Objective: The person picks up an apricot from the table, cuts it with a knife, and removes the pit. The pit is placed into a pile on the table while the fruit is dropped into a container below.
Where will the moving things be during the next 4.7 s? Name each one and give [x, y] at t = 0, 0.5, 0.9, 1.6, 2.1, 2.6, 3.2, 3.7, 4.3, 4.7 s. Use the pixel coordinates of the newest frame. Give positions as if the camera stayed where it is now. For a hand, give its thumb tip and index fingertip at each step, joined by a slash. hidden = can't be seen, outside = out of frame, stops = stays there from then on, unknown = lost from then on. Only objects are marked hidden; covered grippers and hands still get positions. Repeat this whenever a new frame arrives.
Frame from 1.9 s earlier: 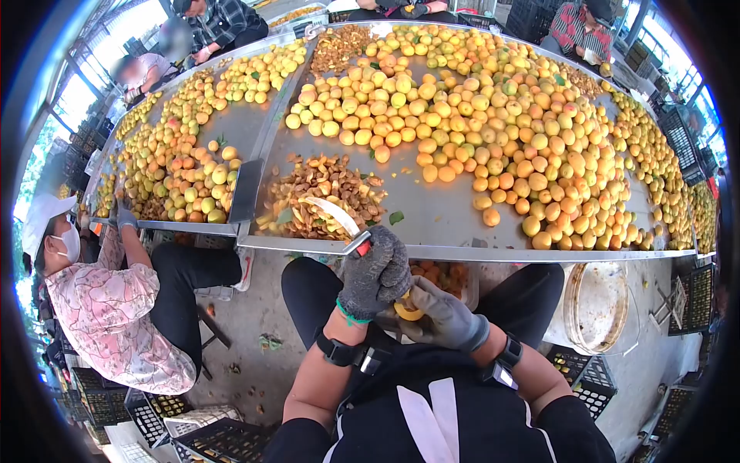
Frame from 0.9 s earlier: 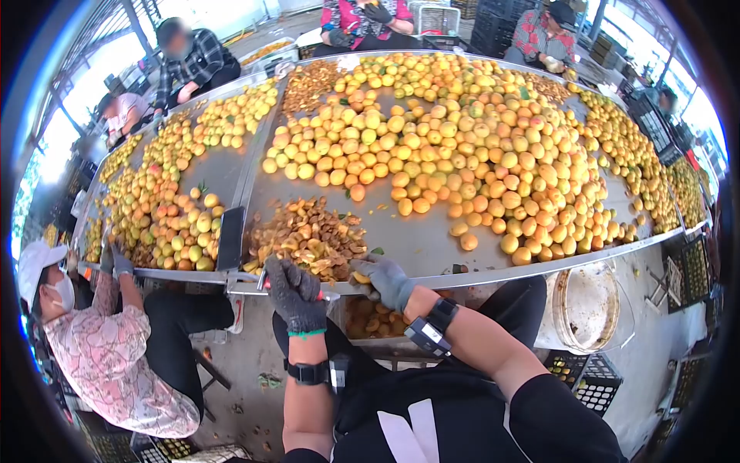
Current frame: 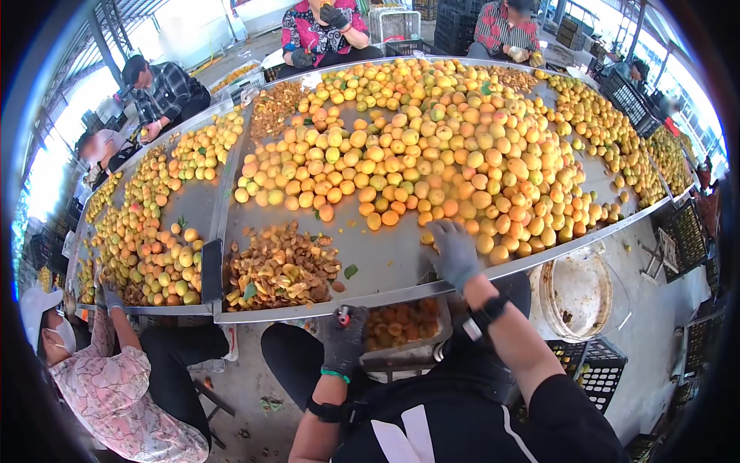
red-handled curved knife: [343, 316] [373, 318] [369, 332] [384, 345] [386, 346] [353, 328] [381, 351] [381, 354] [382, 332] [384, 319]
yellow-orange apricot: [429, 237] [391, 315] [410, 316] [408, 336] [406, 339] [418, 306] [426, 314] [415, 329] [405, 310] [401, 300]
left hand: [356, 312]/[355, 317] [383, 325]/[367, 317] [389, 348]/[391, 345] [395, 349]/[388, 338] [393, 350]/[388, 339] [381, 343]/[366, 315] [397, 359]/[387, 339] [391, 359]/[384, 349] [386, 336]/[374, 327] [388, 324]/[379, 319]
right hand: [429, 246]/[431, 227] [393, 316]/[384, 297] [411, 318]/[399, 309] [405, 355]/[397, 329] [401, 355]/[394, 328] [426, 305]/[408, 297] [438, 319]/[412, 302] [423, 344]/[401, 316] [409, 316]/[394, 297] [408, 299]/[391, 293]

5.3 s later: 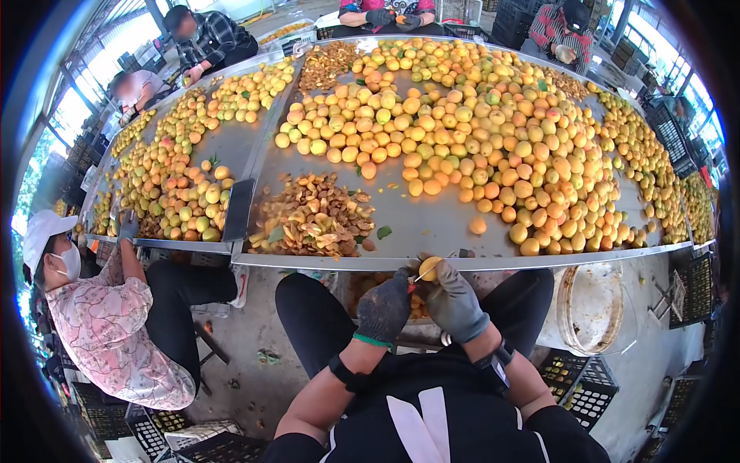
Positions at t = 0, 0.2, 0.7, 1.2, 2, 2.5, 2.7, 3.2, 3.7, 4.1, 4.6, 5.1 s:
red-handled curved knife: [414, 281] [413, 285] [415, 288] [399, 289] [381, 268] [359, 266] [343, 265] [351, 274] [338, 273] [336, 273] [334, 274] [348, 280]
yellow-orange apricot: [432, 269] [434, 271] [435, 271] [434, 278] [408, 341] [414, 321] [421, 311] [416, 320] stops
left hand: [407, 289]/[405, 274] [408, 291]/[405, 275] [417, 293]/[413, 286] [414, 300]/[411, 295] [408, 281]/[409, 277] [390, 273]/[391, 265] [363, 257]/[367, 253] [375, 260]/[374, 265] [354, 260]/[361, 261] [352, 262]/[359, 263] [349, 265]/[356, 268] [377, 272]/[375, 276]
right hand: [440, 267]/[426, 254] [437, 269]/[424, 258] [433, 275]/[426, 256] [437, 275]/[431, 266] [404, 323]/[386, 334] [404, 312]/[397, 314] [411, 314]/[407, 303] [413, 321]/[401, 310] [410, 323]/[400, 308] [412, 321]/[396, 312] [409, 324]/[396, 309] [407, 325]/[397, 314]

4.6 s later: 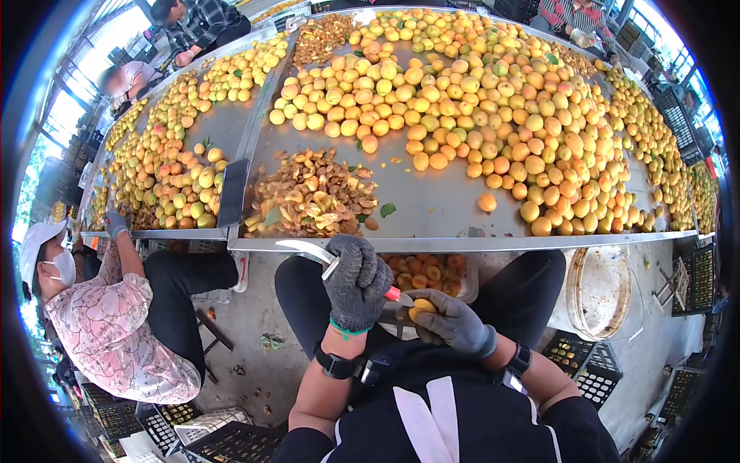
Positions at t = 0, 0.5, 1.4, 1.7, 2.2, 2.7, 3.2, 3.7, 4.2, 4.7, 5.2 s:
red-handled curved knife: [334, 263] [349, 269] [351, 255] [362, 258] [366, 259] [369, 255] [366, 258] [357, 254] [301, 271] [292, 296] [322, 287]
yellow-orange apricot: [422, 310] [421, 311] [417, 313] [420, 316] [422, 314] [419, 311] [419, 317] [415, 309] [427, 287] [366, 232] hidden
left hand: [350, 251]/[359, 255] [382, 259]/[380, 263] [375, 246]/[381, 253] [382, 247]/[393, 255] [382, 245]/[391, 253] [400, 243]/[402, 248] [386, 245]/[393, 255] [375, 240]/[380, 245] [284, 246]/[293, 252] [280, 278]/[286, 283] [312, 264]/[319, 267]
right hand: [418, 313]/[404, 296] [416, 314]/[404, 301] [411, 321]/[406, 308] [411, 327]/[412, 304] [414, 324]/[419, 292] [414, 323]/[408, 300] [413, 331]/[414, 295] [410, 321]/[405, 301] [427, 262]/[412, 276] [352, 209]/[347, 209] [446, 287]/[438, 283]

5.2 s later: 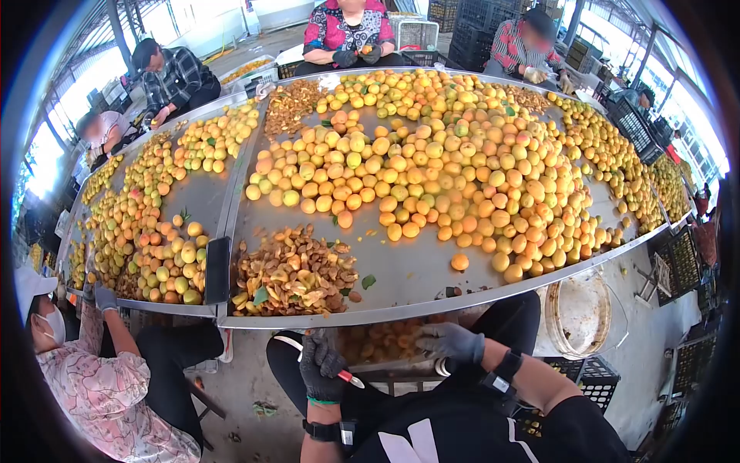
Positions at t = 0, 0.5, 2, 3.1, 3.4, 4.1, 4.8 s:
red-handled curved knife: [318, 360] [323, 355] [415, 349] [418, 352] [423, 354] [393, 331] [417, 358]
yellow-orange apricot: [388, 204] [387, 203] [438, 349] [445, 352] [449, 352] [451, 335] [462, 337]
left hand: [306, 340]/[313, 342] [337, 347]/[338, 353] [423, 363]/[415, 353] [415, 366]/[409, 350] [424, 369]/[411, 351] [418, 358]/[406, 337] [426, 367]/[415, 348]
right hand: [432, 344]/[424, 341] [391, 206]/[383, 200] [428, 330]/[415, 327] [440, 360]/[434, 339] [449, 363]/[442, 341] [454, 344]/[449, 323] [456, 357]/[453, 330]

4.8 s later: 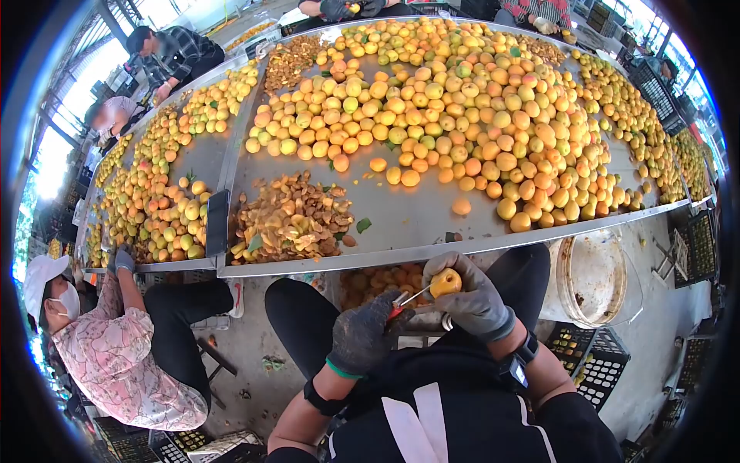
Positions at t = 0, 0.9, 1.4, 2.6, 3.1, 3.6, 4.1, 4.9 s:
red-handled curved knife: [399, 306] [397, 317] [395, 302] [393, 289] [394, 287] [404, 291] [389, 289] [371, 284]
yellow-orange apricot: [445, 284] [433, 292] [413, 287] [409, 276] [408, 275] [416, 276] [423, 258] [403, 288]
left hand: [408, 317]/[396, 294] [404, 324]/[395, 310] [395, 310]/[388, 298] [386, 297]/[383, 280] [385, 296]/[384, 279] [408, 298]/[402, 289] [399, 308]/[393, 289] [404, 305]/[396, 281]
right hand: [437, 306]/[435, 274] [423, 312]/[425, 284] [400, 306]/[400, 273] [407, 281]/[398, 262] [405, 275]/[396, 263] [405, 285]/[401, 266] [423, 271]/[422, 236] [401, 304]/[398, 280]

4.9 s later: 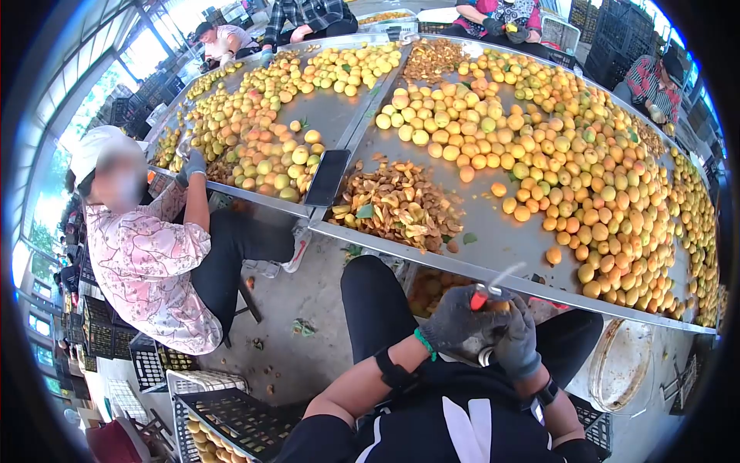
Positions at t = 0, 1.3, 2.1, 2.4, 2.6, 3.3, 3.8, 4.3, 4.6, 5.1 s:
red-handled curved knife: [483, 293] [464, 281] [448, 255] [448, 261] [453, 263] [451, 262] [449, 262] [460, 269] [434, 263] [379, 276]
yellow-orange apricot: [501, 307] [484, 299] [486, 325] [488, 327] [485, 328] [485, 327] [481, 327] [484, 329] [485, 336] [461, 257]
left hand: [506, 321]/[504, 298] [482, 293]/[484, 290] [483, 269]/[487, 261] [482, 268]/[486, 266] [484, 271]/[488, 269] [476, 255]/[479, 257] [472, 256]/[476, 262] [485, 266]/[487, 273] [438, 247]/[447, 253] [373, 256]/[378, 270]
right hand: [494, 320]/[499, 298] [496, 300]/[488, 287] [479, 329]/[477, 312] [481, 332]/[479, 315] [478, 330]/[479, 314] [477, 332]/[476, 317] [472, 331]/[476, 314] [479, 332]/[474, 322] [490, 323]/[475, 319] [457, 255]/[452, 241]

